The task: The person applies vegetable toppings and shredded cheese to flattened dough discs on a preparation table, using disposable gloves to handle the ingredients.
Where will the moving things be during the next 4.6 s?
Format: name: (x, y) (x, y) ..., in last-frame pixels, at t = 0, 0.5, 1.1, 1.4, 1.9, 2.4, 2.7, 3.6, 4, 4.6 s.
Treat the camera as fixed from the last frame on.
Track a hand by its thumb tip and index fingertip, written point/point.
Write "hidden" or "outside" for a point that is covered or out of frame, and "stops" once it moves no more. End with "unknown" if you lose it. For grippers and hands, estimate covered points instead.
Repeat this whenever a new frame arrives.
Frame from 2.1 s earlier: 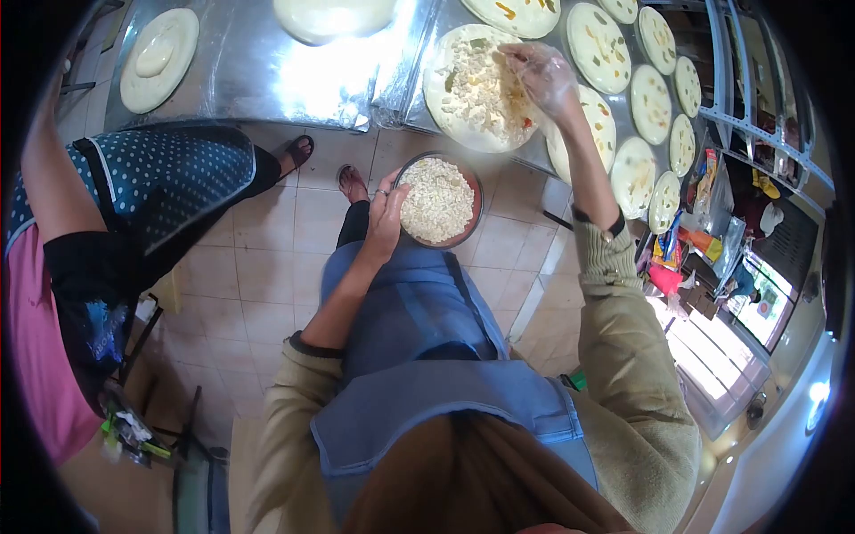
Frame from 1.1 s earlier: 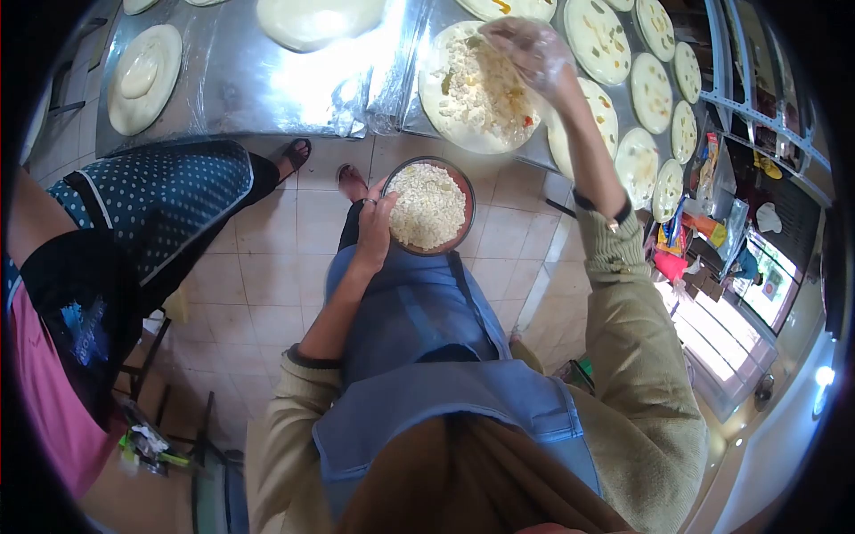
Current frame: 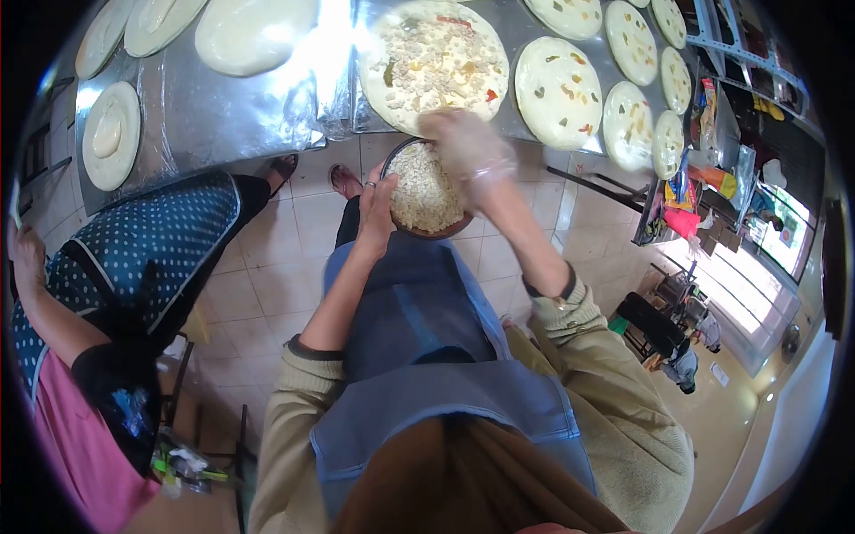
round brown bowl of shredded topping: (427, 188) (429, 191) (431, 195) (431, 197) (438, 198) (439, 197) (440, 194) (447, 194) (439, 191) (438, 191)
right hand: (448, 142)/(430, 121) (493, 99)/(484, 88) (502, 77)/(496, 64) (504, 92)/(499, 80) (494, 99)/(491, 91) (483, 121)/(473, 107) (458, 197)/(449, 183) (497, 29)/(492, 23) (477, 42)/(468, 33) (464, 13)/(457, 6)

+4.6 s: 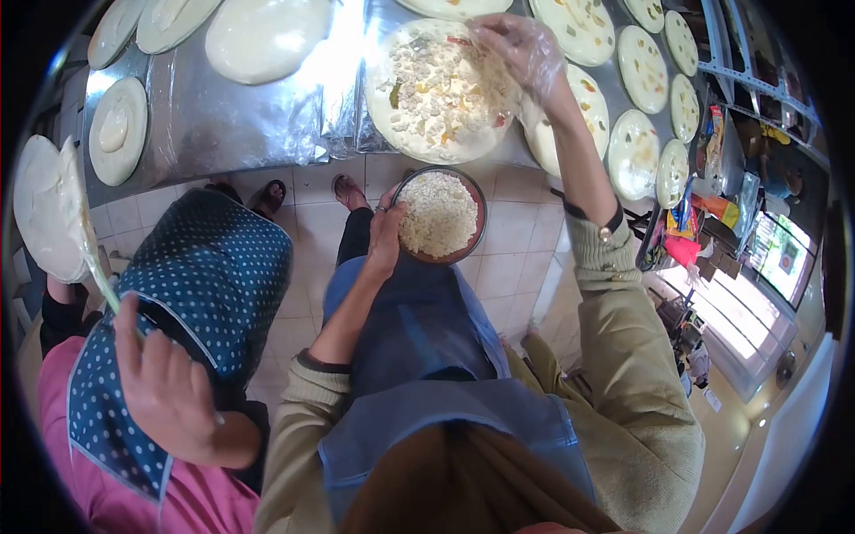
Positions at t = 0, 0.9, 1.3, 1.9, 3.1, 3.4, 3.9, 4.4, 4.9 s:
round brown bowl of shredded topping: (438, 215) (472, 220) (542, 243) (573, 229) (548, 239) stops
left hand: (400, 206)/(408, 189) (439, 211)/(441, 190) (516, 235)/(510, 210) (548, 228)/(541, 200) (522, 241)/(513, 218) (518, 239)/(510, 217) (517, 242)/(512, 219) (510, 241)/(505, 219) (517, 240)/(512, 216)
right hand: (475, 36)/(469, 27) (462, 243)/(455, 207) (544, 252)/(532, 237) (575, 233)/(567, 223) (599, 105)/(593, 96) (611, 129)/(605, 120) (602, 109)/(593, 99) (578, 103)/(568, 94) (595, 175)/(585, 164)

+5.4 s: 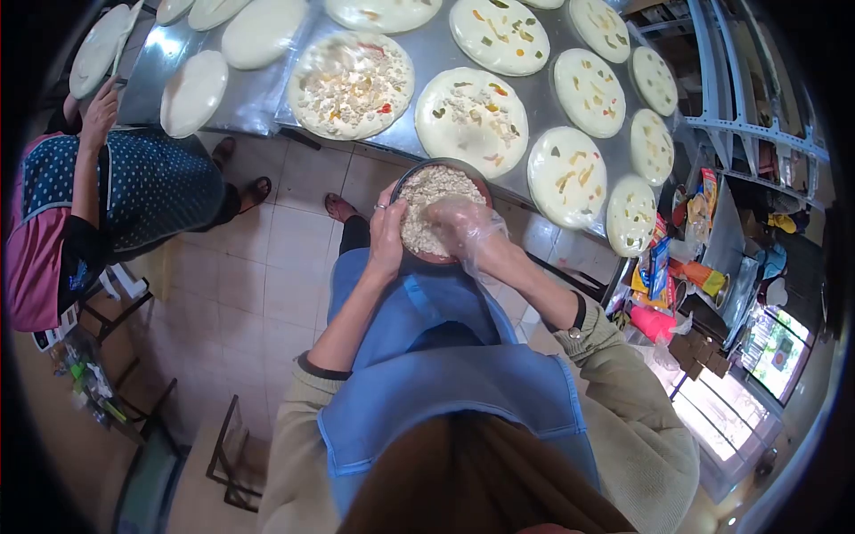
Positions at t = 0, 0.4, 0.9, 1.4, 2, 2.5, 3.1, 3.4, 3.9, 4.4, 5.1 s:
round brown bowl of shredded topping: (441, 210) (443, 211) (423, 220) (418, 214) (435, 196) (442, 195) (422, 205) (411, 212) (403, 211) (401, 209) (431, 212)
left hand: (399, 199)/(405, 181) (402, 200)/(408, 184) (383, 212)/(392, 203) (377, 208)/(386, 195) (393, 190)/(400, 173) (400, 187)/(407, 171) (375, 196)/(389, 187) (365, 206)/(379, 200) (360, 206)/(371, 197) (358, 206)/(367, 192) (389, 203)/(396, 188)
right hand: (441, 230)/(429, 217) (485, 164)/(476, 159) (496, 108)/(493, 101) (509, 127)/(503, 118) (428, 221)/(416, 195) (440, 212)/(428, 202) (511, 97)/(510, 91) (494, 83)/(489, 76) (456, 81)/(451, 78) (438, 113)/(427, 109) (429, 228)/(409, 213)

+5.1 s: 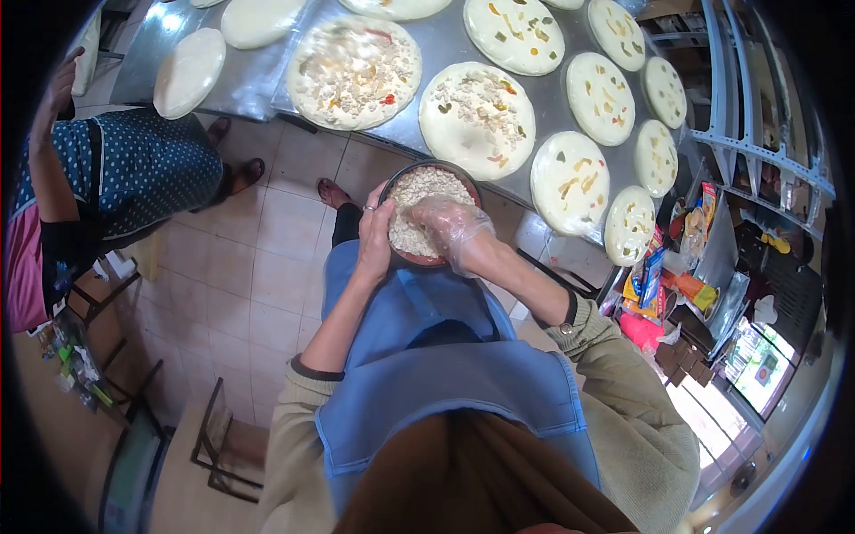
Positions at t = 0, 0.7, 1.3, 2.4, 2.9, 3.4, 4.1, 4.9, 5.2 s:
round brown bowl of shredded topping: (430, 212) (427, 216) (425, 219) (439, 217) (425, 218) (421, 214) (429, 212) (451, 213) (456, 221)
right hand: (428, 229)/(408, 213) (523, 95)/(517, 88) (516, 150)/(510, 141) (440, 229)/(426, 220) (453, 115)/(447, 106) (461, 164)/(446, 149) (480, 162)/(463, 149) (451, 232)/(445, 213) (458, 229)/(456, 221)

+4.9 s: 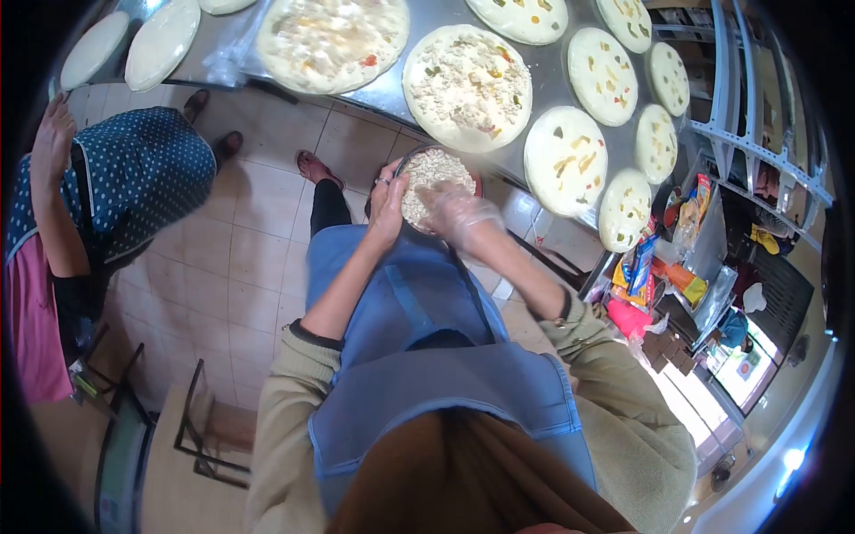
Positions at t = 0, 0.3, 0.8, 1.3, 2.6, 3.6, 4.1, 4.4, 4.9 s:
round brown bowl of shredded topping: (436, 188) (441, 197) (440, 195) (438, 193) (429, 198) (394, 204) (352, 203) (339, 196) (328, 185)
right hand: (435, 209)/(428, 188) (443, 206)/(440, 197) (511, 124)/(505, 116) (483, 137)/(471, 120) (483, 62)/(480, 58) (505, 74)/(504, 66) (471, 46)/(471, 40) (528, 55)/(523, 49) (521, 108)/(519, 100)

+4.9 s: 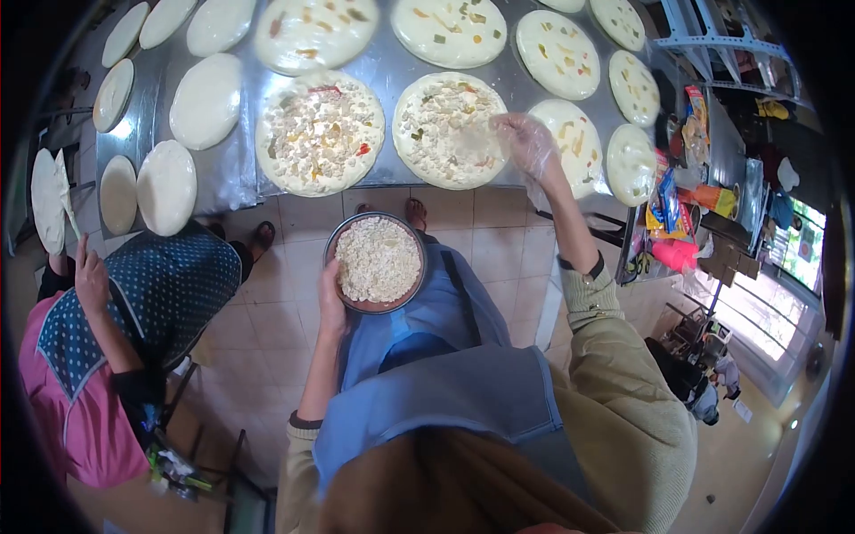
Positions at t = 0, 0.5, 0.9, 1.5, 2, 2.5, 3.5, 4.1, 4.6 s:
round brown bowl of shredded topping: (377, 262) (377, 264) (380, 265) (419, 254) (448, 253) (458, 252) (507, 227) (491, 233) (464, 257)
left hand: (329, 261)/(348, 247) (333, 261)/(352, 248) (335, 265)/(353, 250) (373, 259)/(390, 244) (409, 267)/(419, 246) (422, 270)/(431, 248) (475, 237)/(469, 214) (451, 246)/(450, 229) (429, 280)/(434, 257)
right hand: (501, 132)/(496, 124) (481, 94)/(476, 86) (494, 105)/(489, 102) (509, 151)/(496, 144) (487, 124)/(480, 113) (499, 151)/(485, 147) (528, 235)/(513, 235) (517, 119)/(506, 110) (496, 125)/(485, 120)

